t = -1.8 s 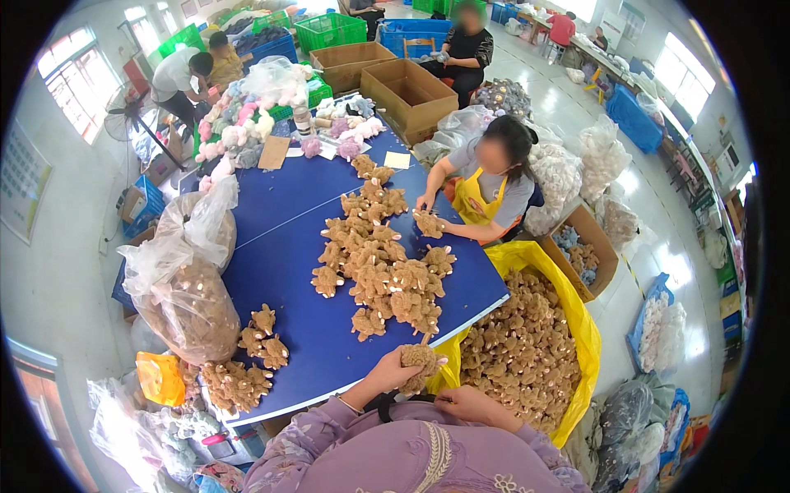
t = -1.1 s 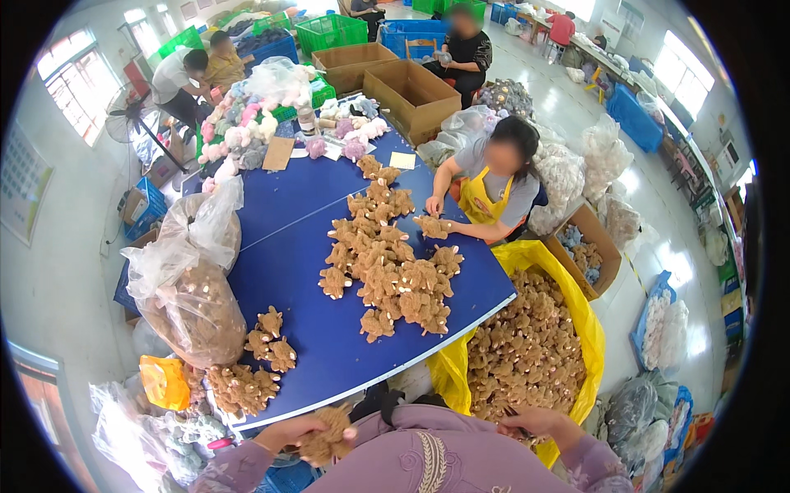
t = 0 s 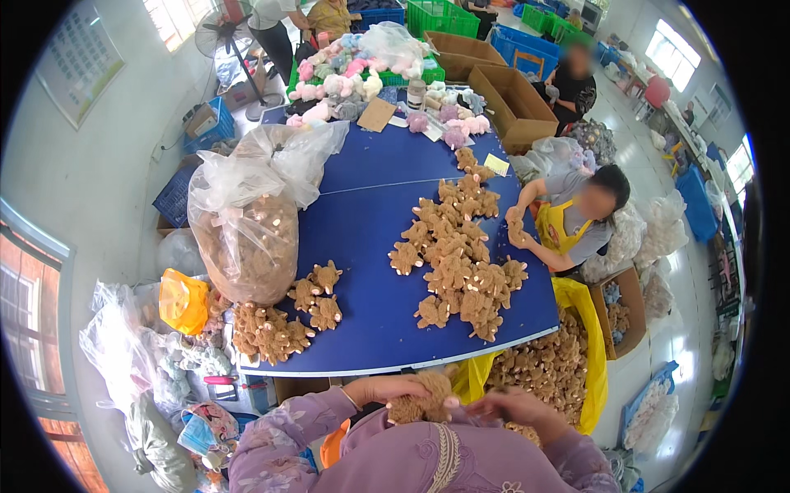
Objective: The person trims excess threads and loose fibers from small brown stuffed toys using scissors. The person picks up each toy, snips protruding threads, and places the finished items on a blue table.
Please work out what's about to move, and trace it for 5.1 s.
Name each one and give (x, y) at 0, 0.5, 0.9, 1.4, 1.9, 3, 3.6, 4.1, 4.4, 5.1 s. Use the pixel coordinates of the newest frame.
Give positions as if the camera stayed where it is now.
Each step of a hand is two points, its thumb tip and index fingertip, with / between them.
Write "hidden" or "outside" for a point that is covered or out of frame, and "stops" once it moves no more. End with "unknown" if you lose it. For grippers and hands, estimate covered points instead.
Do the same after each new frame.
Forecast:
small brown stuffed toy: (422, 397) (421, 403) (450, 344) (487, 359) (489, 362) (498, 380) (516, 373) stops
thread scissors with pink ribbon: hidden (492, 408) (510, 389) (518, 367) (511, 376) (522, 392) (542, 389) (547, 391) (550, 394) (541, 394)
left hand: (415, 392)/(427, 396) (424, 402)/(433, 410) (456, 343)/(464, 335) (495, 360)/(499, 349) (496, 359)/(499, 351) (501, 378)/(501, 373) (504, 379)/(483, 391) (502, 380)/(485, 397) (505, 370)/(493, 388) (498, 366)/(489, 385)
right hand: (498, 398)/(488, 409) (482, 418)/(482, 430) (514, 370)/(505, 384) (504, 373)/(507, 364) (497, 380)/(500, 368) (507, 393)/(512, 383) (529, 383)/(529, 385) (532, 386)/(533, 386) (535, 389)/(537, 388) (526, 391)/(530, 385)

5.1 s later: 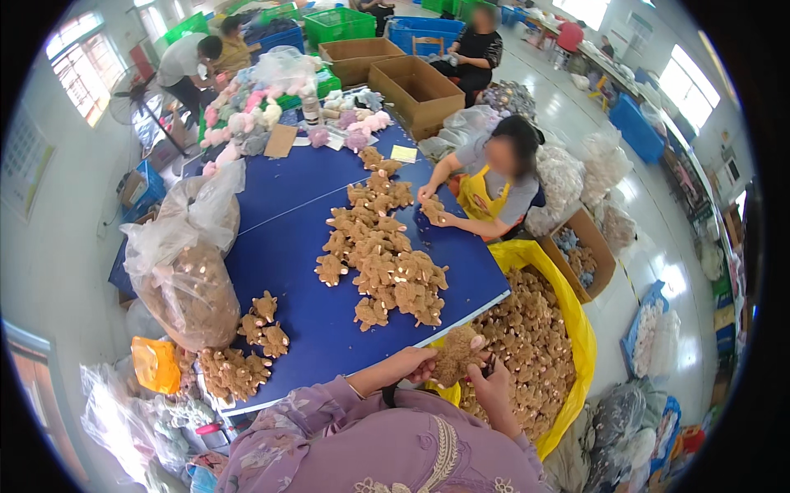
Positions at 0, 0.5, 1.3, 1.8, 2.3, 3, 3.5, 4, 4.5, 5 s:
small brown stuffed toy: (459, 354) (454, 357) (528, 396) (540, 386) (521, 361) (430, 344) (386, 343) (387, 336) (389, 334) (428, 343)
thread scissors with pink ribbon: (489, 366) (489, 363) (552, 411) (561, 399) (549, 366) (474, 353) (426, 352) (420, 346) (435, 334) (472, 349)
left hand: (434, 349)/(432, 370) (432, 357)/(427, 373) (350, 432)/(343, 434) (394, 434)/(384, 437) (494, 396)/(488, 396) (425, 350)/(425, 339) (376, 348)/(380, 336) (378, 350)/(389, 340) (366, 349)/(376, 343) (393, 347)/(402, 337)
right hand: (470, 367)/(474, 360) (471, 365)/(473, 360) (542, 406)/(545, 403) (550, 395)/(553, 393) (537, 365)/(537, 361) (451, 356)/(452, 344) (408, 354)/(407, 347) (401, 348)/(401, 342) (416, 340)/(415, 339) (453, 350)/(451, 351)

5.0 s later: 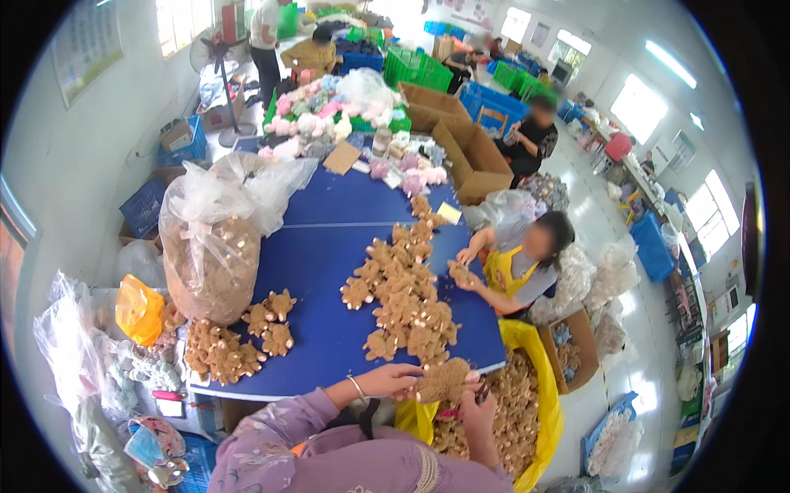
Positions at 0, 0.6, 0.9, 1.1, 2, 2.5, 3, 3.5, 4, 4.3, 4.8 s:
small brown stuffed toy: (444, 381) (458, 403) (459, 406) (454, 406) (492, 401) (508, 398) (500, 381) (491, 371) (518, 370) (516, 387) hidden
thread scissors with pink ribbon: (481, 394) (489, 413) (490, 416) (485, 418) (510, 423) (529, 421) (532, 396) (517, 394) (535, 394) (536, 410) (584, 489)
left hand: (414, 376)/(421, 371) (386, 100)/(363, 85) (398, 106)/(379, 93) (388, 111)/(381, 120) (481, 414)/(482, 397) (502, 405)/(502, 393) (493, 391)/(491, 380) (471, 386)/(477, 372) (498, 382)/(508, 364) (508, 377)/(509, 373) (455, 352)/(457, 353)
right hand: (464, 392)/(463, 393) (476, 411)/(474, 412) (478, 415)/(476, 414) (472, 415)/(470, 415) (499, 419)/(496, 418) (518, 415)/(518, 416) (524, 388)/(518, 394) (505, 390)/(502, 389) (529, 384)/(522, 387) (522, 404)/(520, 400) (582, 478)/(580, 477)

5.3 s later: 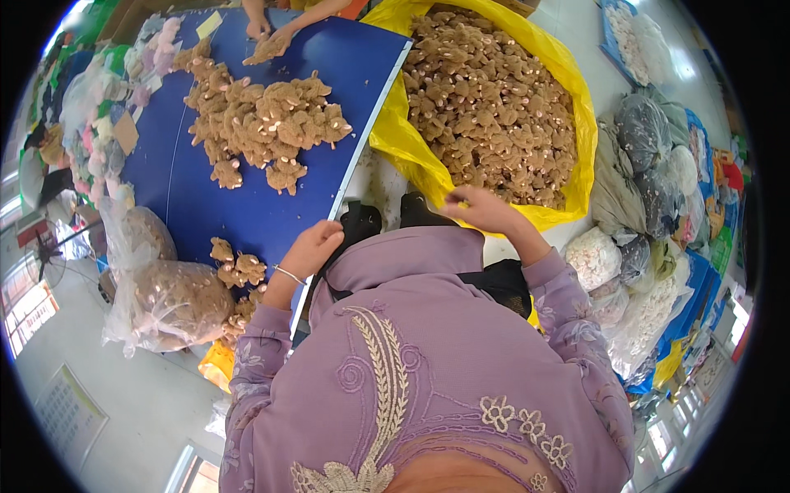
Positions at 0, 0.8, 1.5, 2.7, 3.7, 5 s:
thread scissors with pink ribbon: hidden hidden (306, 214) (387, 41) (430, 215) (413, 185)
left hand: (338, 236)/(339, 231) (316, 220)/(312, 238) (319, 228)/(319, 239) (311, 239)/(308, 243) (283, 246)/(263, 243) (272, 238)/(260, 233)
right hand: (445, 212)/(450, 205) (436, 195)/(443, 191) (299, 239)/(309, 246) (367, 57)/(376, 74) (432, 219)/(439, 219) (415, 187)/(417, 184)

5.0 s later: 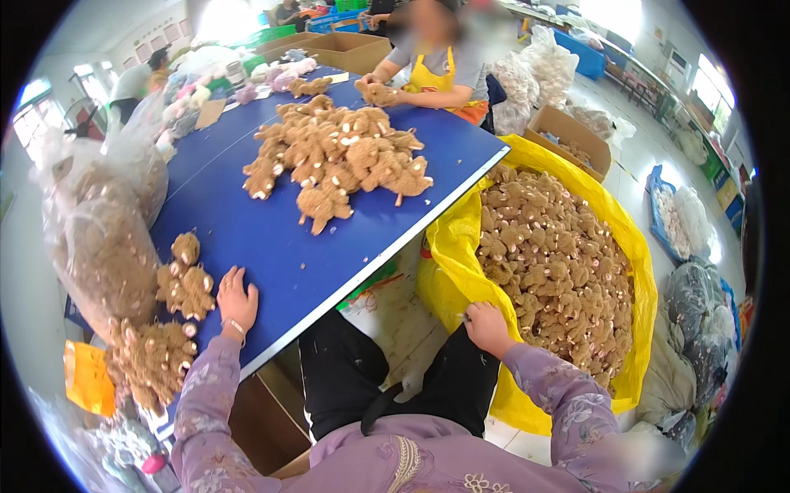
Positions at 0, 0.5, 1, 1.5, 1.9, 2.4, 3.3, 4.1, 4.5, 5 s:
thread scissors with pink ribbon: (467, 318) (460, 310) (461, 321) (443, 348) (463, 346) (493, 350) hidden hidden hidden hidden
left hand: (249, 286)/(241, 270) (262, 278)/(254, 262) (270, 281)/(262, 266) (266, 280)/(260, 266) (299, 322)/(302, 314) (331, 366)/(320, 370) (334, 264)/(334, 267) (299, 264)/(301, 277) (308, 285)/(308, 297) (320, 247)/(320, 254)
right hand: (469, 322)/(472, 318) (462, 314)/(466, 310) (465, 325)/(464, 319) (451, 351)/(448, 345) (466, 347)/(464, 341) (481, 353)/(486, 357) (415, 370)/(422, 370) (403, 432)/(405, 432) (399, 414)/(401, 414) (402, 347)/(403, 348)

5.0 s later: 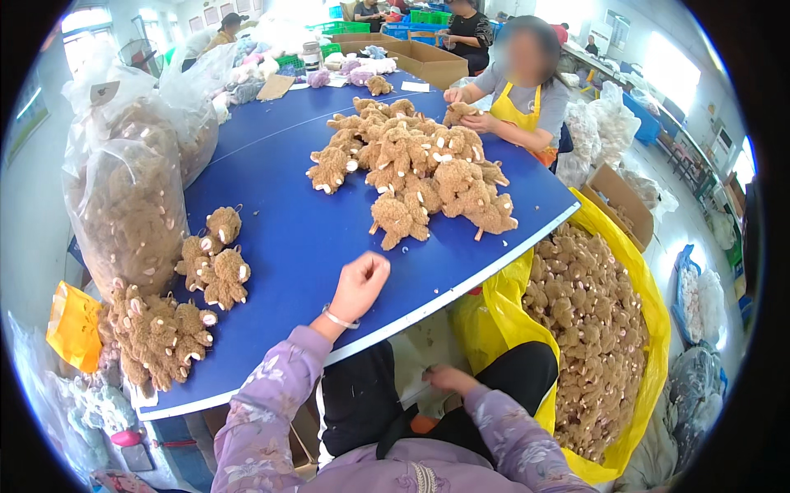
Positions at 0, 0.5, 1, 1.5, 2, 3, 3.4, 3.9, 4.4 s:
thread scissors with pink ribbon: hidden (486, 278) (476, 246) (476, 247) (629, 234) hidden hidden hidden hidden
small brown stuffed toy: (400, 217) (412, 220) (413, 234) (373, 234) stops
left hand: (387, 266)/(384, 274) (415, 236)/(398, 201) (401, 242)/(396, 220) (361, 254)/(329, 224) (472, 344)/(399, 137) (121, 265)/(105, 200) (237, 245)/(223, 173) (257, 263)/(237, 192) (275, 269)/(272, 183)
right hand: (425, 381)/(424, 382) (471, 278)/(461, 287) (461, 244)/(458, 256) (459, 247)/(455, 258) (579, 315)/(586, 165) (677, 356)/(699, 315) (661, 336)/(684, 287) (647, 319)/(666, 267) (599, 269)/(617, 209)

